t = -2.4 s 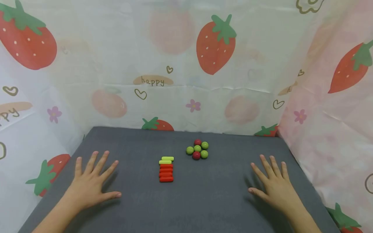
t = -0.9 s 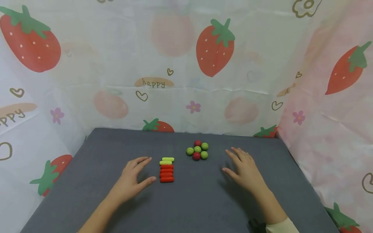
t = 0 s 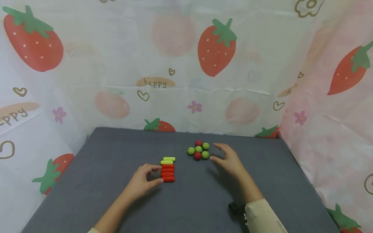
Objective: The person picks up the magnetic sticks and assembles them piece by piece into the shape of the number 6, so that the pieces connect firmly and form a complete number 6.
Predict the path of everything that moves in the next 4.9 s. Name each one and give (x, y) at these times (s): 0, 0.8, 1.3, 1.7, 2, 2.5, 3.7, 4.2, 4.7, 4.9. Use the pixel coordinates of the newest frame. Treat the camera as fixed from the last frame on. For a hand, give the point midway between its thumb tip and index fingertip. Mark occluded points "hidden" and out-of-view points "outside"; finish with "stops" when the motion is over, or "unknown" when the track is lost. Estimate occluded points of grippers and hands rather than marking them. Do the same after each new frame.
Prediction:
red magnetic stick: (168, 179) (168, 179) (168, 180) (168, 179) (170, 177) (182, 170) (200, 166) stops
green magnetic ball: (205, 155) (205, 155) (205, 154) (205, 155) (208, 156) (211, 163) (210, 167) stops
left hand: (162, 170) (165, 175) (164, 176) (164, 176) (165, 173) (179, 166) (194, 162) stops
right hand: (208, 148) (203, 150) (201, 151) (202, 151) (204, 152) (207, 159) (204, 162) (204, 162) (201, 161) (200, 162)

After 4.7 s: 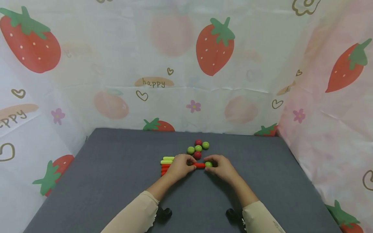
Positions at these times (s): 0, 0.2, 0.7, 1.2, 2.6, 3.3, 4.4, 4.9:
red magnetic stick: (199, 166) (199, 166) (201, 165) (203, 166) (207, 165) (206, 165) (200, 166) (201, 166)
green magnetic ball: (209, 166) (209, 166) (210, 165) (212, 165) (216, 165) (215, 165) (210, 165) (210, 164)
red magnetic ball: (198, 155) (198, 155) (198, 155) (198, 155) (197, 156) (191, 161) (191, 165) (190, 165)
left hand: (194, 161) (194, 161) (196, 161) (192, 156) (196, 154) (190, 157) (190, 162) (183, 159)

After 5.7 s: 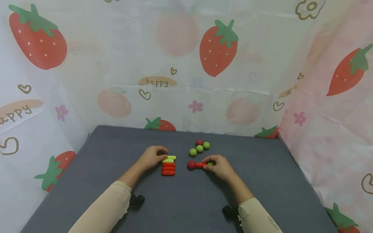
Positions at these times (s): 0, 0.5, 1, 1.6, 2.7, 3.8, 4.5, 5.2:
yellow magnetic stick: (171, 157) (170, 158) (167, 156) (168, 153) (181, 171) (187, 170) (191, 172) (194, 174)
left hand: (167, 151) (168, 152) (165, 152) (167, 152) (179, 169) (186, 168) (189, 170) (192, 170)

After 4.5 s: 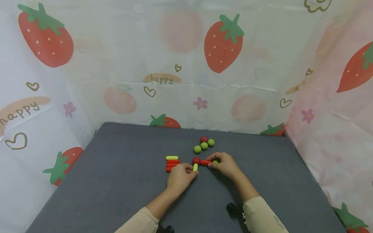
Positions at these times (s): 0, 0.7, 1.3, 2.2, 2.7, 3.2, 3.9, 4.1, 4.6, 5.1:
green magnetic ball: (197, 150) (197, 150) (197, 150) (197, 150) (197, 150) (197, 149) (204, 160) (204, 167) (201, 182) (201, 183)
right hand: (204, 159) (205, 159) (205, 159) (195, 145) (193, 147) (194, 146) (200, 157) (201, 163) (197, 176) (197, 177)

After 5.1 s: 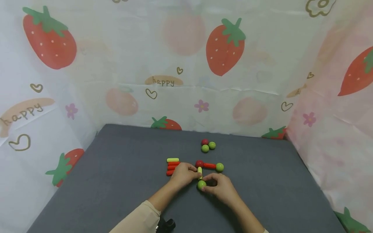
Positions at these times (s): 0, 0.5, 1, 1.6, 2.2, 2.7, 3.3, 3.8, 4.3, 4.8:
yellow magnetic stick: (200, 173) (200, 172) (199, 171) (198, 168) (197, 167) (195, 165) stops
green magnetic ball: (202, 185) (201, 184) (200, 182) (199, 178) (198, 177) (197, 176) (197, 175) (196, 174) stops
red magnetic stick: (171, 173) (171, 173) (171, 173) (171, 173) (171, 173) (171, 173) (170, 172) (171, 173) (179, 178) (185, 180)
left hand: (197, 170) (197, 170) (197, 170) (195, 167) (182, 163) (169, 168) (168, 170) (169, 171) (176, 176) (182, 177)
right hand: (198, 179) (198, 178) (197, 176) (196, 174) (196, 172) (195, 170) (195, 169) stops

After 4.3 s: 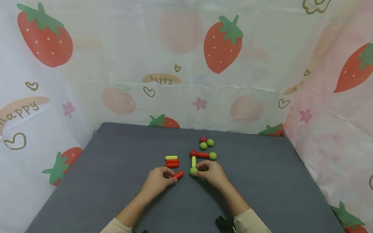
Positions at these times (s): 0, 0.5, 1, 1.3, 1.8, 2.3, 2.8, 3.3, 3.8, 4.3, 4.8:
red magnetic stick: (178, 176) (184, 177) (188, 178) (190, 179) (192, 180) stops
left hand: (175, 174) (180, 175) (184, 176) (187, 178) stops
right hand: (192, 166) (191, 166) (191, 166) (191, 166) (191, 166) (191, 166) (194, 162) (208, 138) stops

